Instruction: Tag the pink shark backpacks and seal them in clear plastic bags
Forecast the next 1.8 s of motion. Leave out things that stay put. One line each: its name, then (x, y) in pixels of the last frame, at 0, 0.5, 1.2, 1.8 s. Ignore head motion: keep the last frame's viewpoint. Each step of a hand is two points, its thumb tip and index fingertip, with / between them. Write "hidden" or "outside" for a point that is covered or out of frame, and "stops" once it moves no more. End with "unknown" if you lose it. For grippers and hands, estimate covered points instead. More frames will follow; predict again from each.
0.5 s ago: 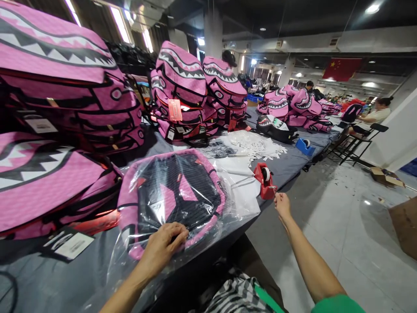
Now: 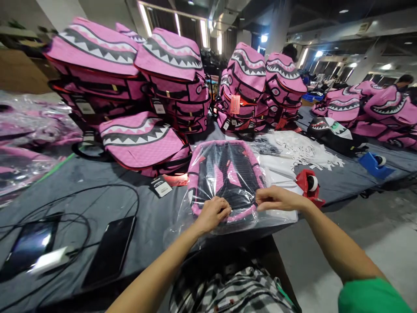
strip of clear tape: (253, 203) (245, 210) hidden hidden
left hand: (232, 208)/(227, 218) (233, 207)/(228, 218) (208, 210)/(205, 218) (204, 215)/(201, 217)
right hand: (257, 212)/(266, 209) (248, 211)/(254, 205) (306, 184)/(306, 186) (321, 191)/(323, 200)

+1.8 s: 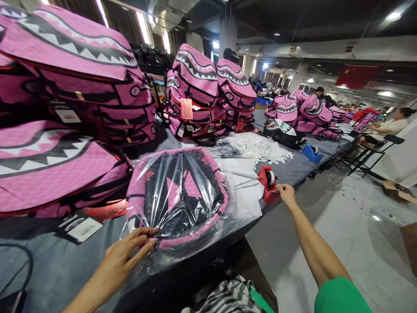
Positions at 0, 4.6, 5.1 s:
right hand: (278, 183)/(281, 190) (262, 161)/(258, 159) (262, 162)/(261, 163)

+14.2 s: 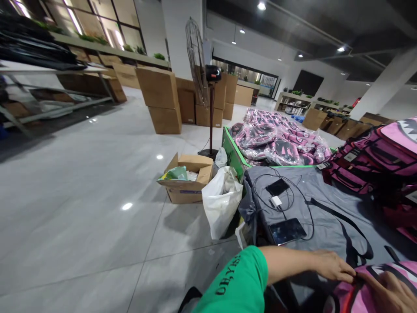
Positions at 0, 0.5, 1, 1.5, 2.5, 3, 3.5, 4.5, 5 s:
pink shark backpack: (378, 291) outside outside outside outside outside outside outside outside

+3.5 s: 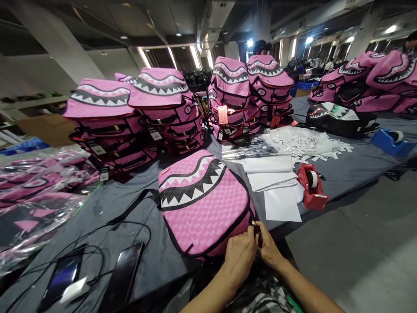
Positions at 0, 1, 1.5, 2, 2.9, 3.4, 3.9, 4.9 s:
white wrapping paper sheet: (282, 205) (282, 205) (282, 205) (278, 204) (243, 259) (230, 262) (226, 259) (236, 256)
left hand: (252, 236)/(251, 232) (241, 255)/(240, 254) (239, 256)/(237, 250) (222, 257)/(227, 250) (235, 271)/(246, 256) (201, 256)/(201, 254) (194, 254)/(197, 256) (226, 255)/(228, 250)
right hand: (254, 235)/(251, 224) (230, 269)/(232, 277) (257, 234)/(258, 238) (275, 205)/(277, 208) (251, 246)/(253, 245) (243, 243)/(244, 250) (242, 242)/(242, 244) (247, 243)/(244, 232)

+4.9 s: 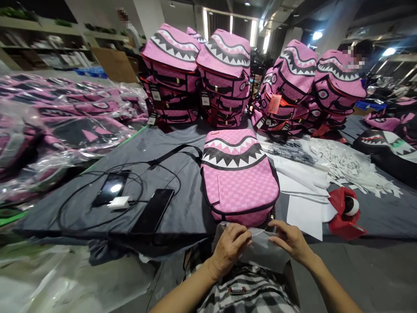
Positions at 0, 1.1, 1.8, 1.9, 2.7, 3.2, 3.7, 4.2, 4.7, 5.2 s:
pink shark backpack: (239, 178) (240, 180) (241, 181) (240, 181) (242, 168) (241, 174) (240, 179) stops
white wrapping paper sheet: (255, 243) (254, 236) (254, 238) (253, 239) (261, 198) (251, 212) (240, 223) (237, 229) (239, 229) (239, 233)
left hand: (249, 239)/(251, 235) (244, 241)/(250, 237) (241, 240)/(243, 238) (240, 239)/(244, 236) (229, 182)/(243, 179) (218, 194)/(236, 192) (216, 213)/(225, 209) (222, 223)/(226, 216) (226, 227)/(226, 231) (225, 232)/(222, 235)
right hand: (269, 237)/(266, 226) (273, 228)/(263, 225) (272, 232)/(270, 232) (272, 232)/(270, 230) (270, 196)/(275, 199) (265, 208)/(265, 212) (254, 227)/(251, 223) (249, 223)/(250, 225) (247, 226)/(248, 224) (250, 229)/(251, 227)

